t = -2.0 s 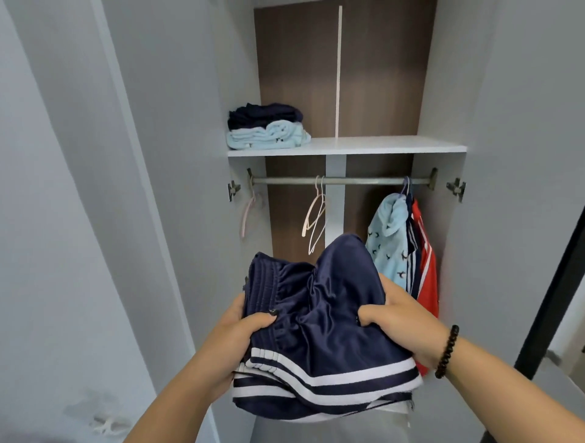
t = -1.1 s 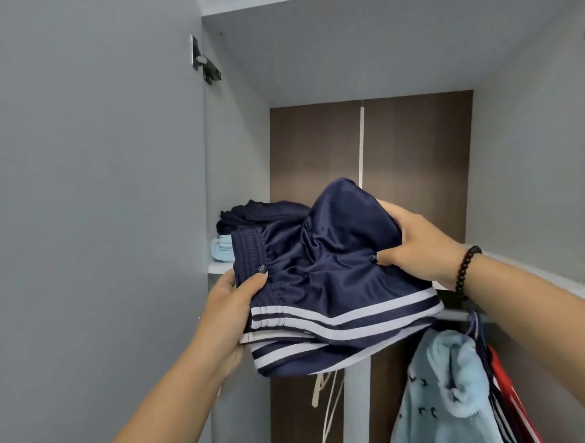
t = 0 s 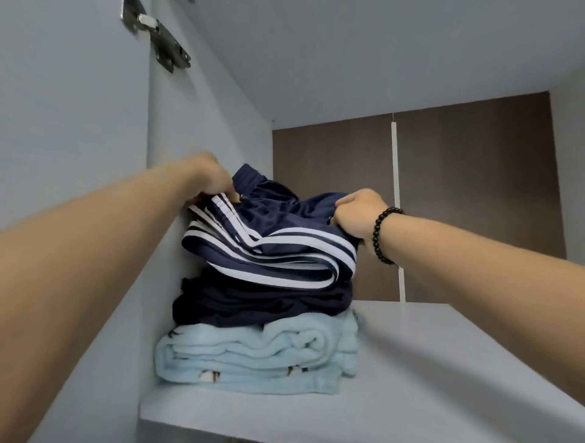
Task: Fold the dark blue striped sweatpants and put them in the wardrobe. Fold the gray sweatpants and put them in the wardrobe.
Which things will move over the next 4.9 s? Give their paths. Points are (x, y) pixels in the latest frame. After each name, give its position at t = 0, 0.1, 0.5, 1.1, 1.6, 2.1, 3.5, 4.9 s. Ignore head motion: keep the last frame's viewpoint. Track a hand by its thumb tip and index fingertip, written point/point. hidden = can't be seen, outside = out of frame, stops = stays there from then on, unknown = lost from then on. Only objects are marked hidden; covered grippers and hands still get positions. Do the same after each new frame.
navy sweatpants with white stripes: (272, 233) (271, 247) (288, 270) (280, 276) (265, 273) (238, 313) stops
right hand: (337, 217)/(331, 212) (331, 244)/(321, 240) (317, 243)/(318, 235) (307, 271)/(309, 279) (317, 290)/(327, 299) outside/(348, 384) unknown

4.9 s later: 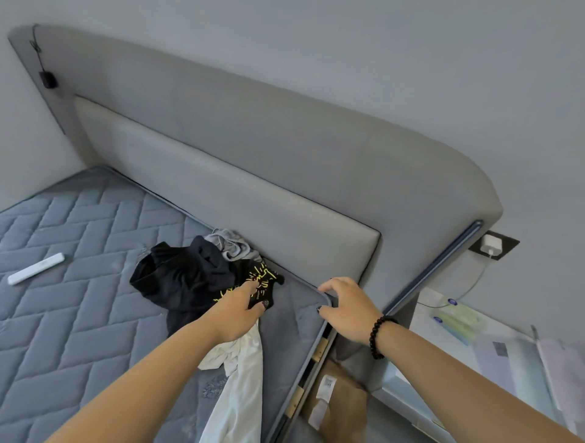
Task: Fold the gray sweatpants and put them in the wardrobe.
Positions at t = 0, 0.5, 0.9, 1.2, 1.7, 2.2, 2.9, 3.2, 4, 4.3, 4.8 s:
gray sweat shorts: (232, 245) (232, 245) (232, 245) (233, 246) (241, 237) (295, 282) hidden hidden hidden hidden hidden
left hand: (263, 301)/(257, 279) (241, 279)/(236, 274) (236, 264)/(234, 253) (234, 266)/(230, 258) (244, 253)/(242, 257) (300, 275)/(303, 275) unknown
right hand: (319, 304)/(316, 286) (290, 268)/(287, 261) (284, 274)/(281, 270) (287, 288)/(285, 285) (294, 274)/(290, 270) (305, 308)/(319, 268) unknown

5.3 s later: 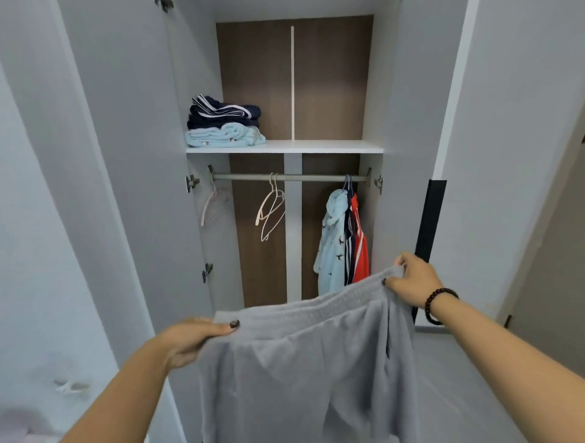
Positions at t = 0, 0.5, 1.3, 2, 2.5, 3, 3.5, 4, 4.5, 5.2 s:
gray sweat shorts: (311, 365) (289, 402) (287, 390) (274, 378) (267, 310) (288, 424) (299, 312) (298, 178) (323, 186) (305, 194)
left hand: (235, 335)/(235, 338) (269, 366)/(275, 365) (291, 375)/(283, 350) (235, 330)/(225, 315) (237, 308)/(250, 312) (241, 371)/(254, 378) (256, 283)/(259, 270) (240, 123)/(235, 116) (255, 150)/(257, 136) (252, 186)/(252, 156)
right hand: (387, 280)/(394, 274) (322, 373)/(318, 358) (282, 361)/(289, 354) (314, 340)/(324, 305) (325, 279)/(306, 273) (328, 380)/(317, 376) (340, 283)/(333, 261) (373, 119)/(370, 114) (383, 119)/(386, 106) (347, 179)/(353, 128)

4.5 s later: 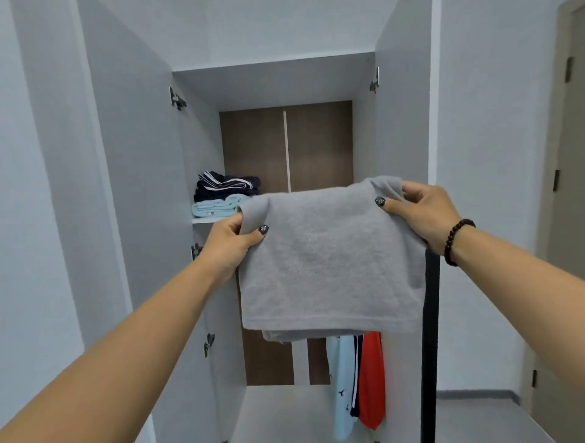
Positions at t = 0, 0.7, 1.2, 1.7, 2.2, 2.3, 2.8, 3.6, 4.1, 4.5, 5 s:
gray sweat shorts: (331, 260) (312, 263) (285, 213) (288, 205) (288, 209) (287, 207) (283, 204) (279, 204) (279, 204) (279, 204) hidden
left hand: (266, 229)/(268, 217) (261, 258)/(260, 230) (254, 203)/(252, 182) (264, 193)/(258, 181) (272, 193)/(267, 190) (281, 190)/(276, 192) (281, 203)/(277, 200) (267, 212)/(261, 207) (228, 255)/(218, 254) (151, 347)/(133, 351) outside
right hand: (377, 200)/(378, 189) (349, 246)/(349, 201) (316, 205)/(320, 175) (313, 197)/(313, 176) (306, 198)/(308, 185) (298, 196)/(296, 186) (287, 203)/(286, 206) (285, 211)/(297, 208) (254, 243)/(256, 234) (184, 317)/(179, 316) outside

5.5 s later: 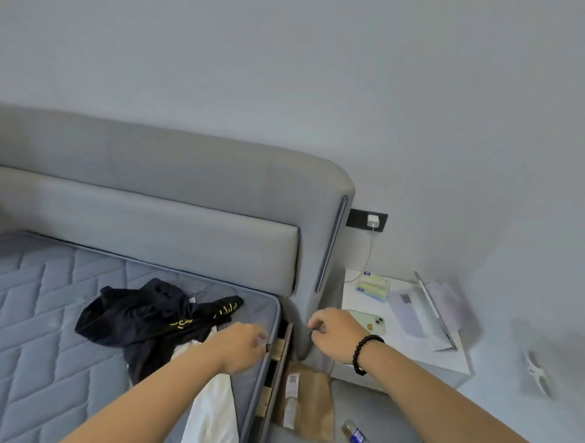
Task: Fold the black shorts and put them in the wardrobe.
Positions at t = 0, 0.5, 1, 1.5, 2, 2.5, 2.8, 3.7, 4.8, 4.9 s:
black shorts with yellow print: (151, 320) (151, 320) (151, 320) (152, 314) (154, 297) (204, 224) (244, 208) (402, 223) hidden hidden
left hand: (267, 344)/(267, 334) (231, 306)/(233, 302) (212, 292)/(211, 290) (212, 299)/(208, 305) (184, 271)/(184, 267) (185, 197)/(185, 184) (237, 172)/(236, 161) (373, 228)/(371, 229) unknown
right hand: (314, 329)/(306, 327) (276, 278)/(270, 280) (260, 281)/(256, 282) (259, 290)/(256, 293) (257, 285)/(254, 288) (215, 239)/(229, 204) (234, 201)/(231, 200) (452, 189)/(433, 183) unknown

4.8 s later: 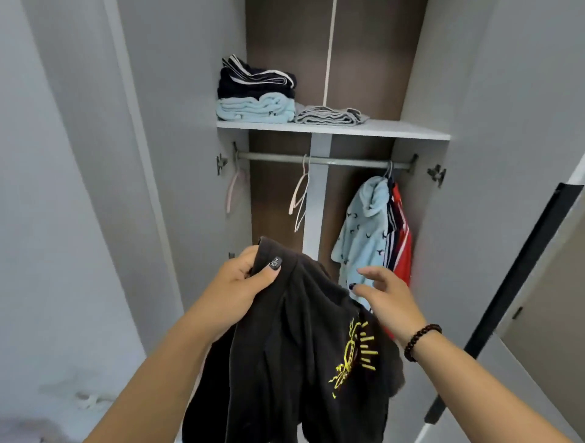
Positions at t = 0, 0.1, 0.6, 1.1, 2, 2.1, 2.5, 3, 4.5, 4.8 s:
black shorts with yellow print: (297, 352) (292, 328) (280, 276) (325, 244) (377, 232) (367, 228) (343, 199) (343, 181) (363, 205) (369, 195)
left hand: (278, 260)/(292, 257) (292, 255)/(304, 254) (301, 245)/(316, 240) (329, 233)/(333, 233) (320, 274)/(317, 267) (304, 252)/(304, 241) (296, 185)/(283, 183) (281, 160)/(278, 148) (359, 199)/(362, 197) (362, 191)/(366, 189)
right hand: (352, 285)/(353, 270) (340, 267)/(335, 252) (305, 232)/(297, 234) (331, 218)/(341, 218) (382, 190)/(392, 179) (385, 188)/(391, 182) (393, 182)/(403, 175) (389, 166)/(396, 160) (355, 212)/(354, 195) (358, 197)/(361, 193)

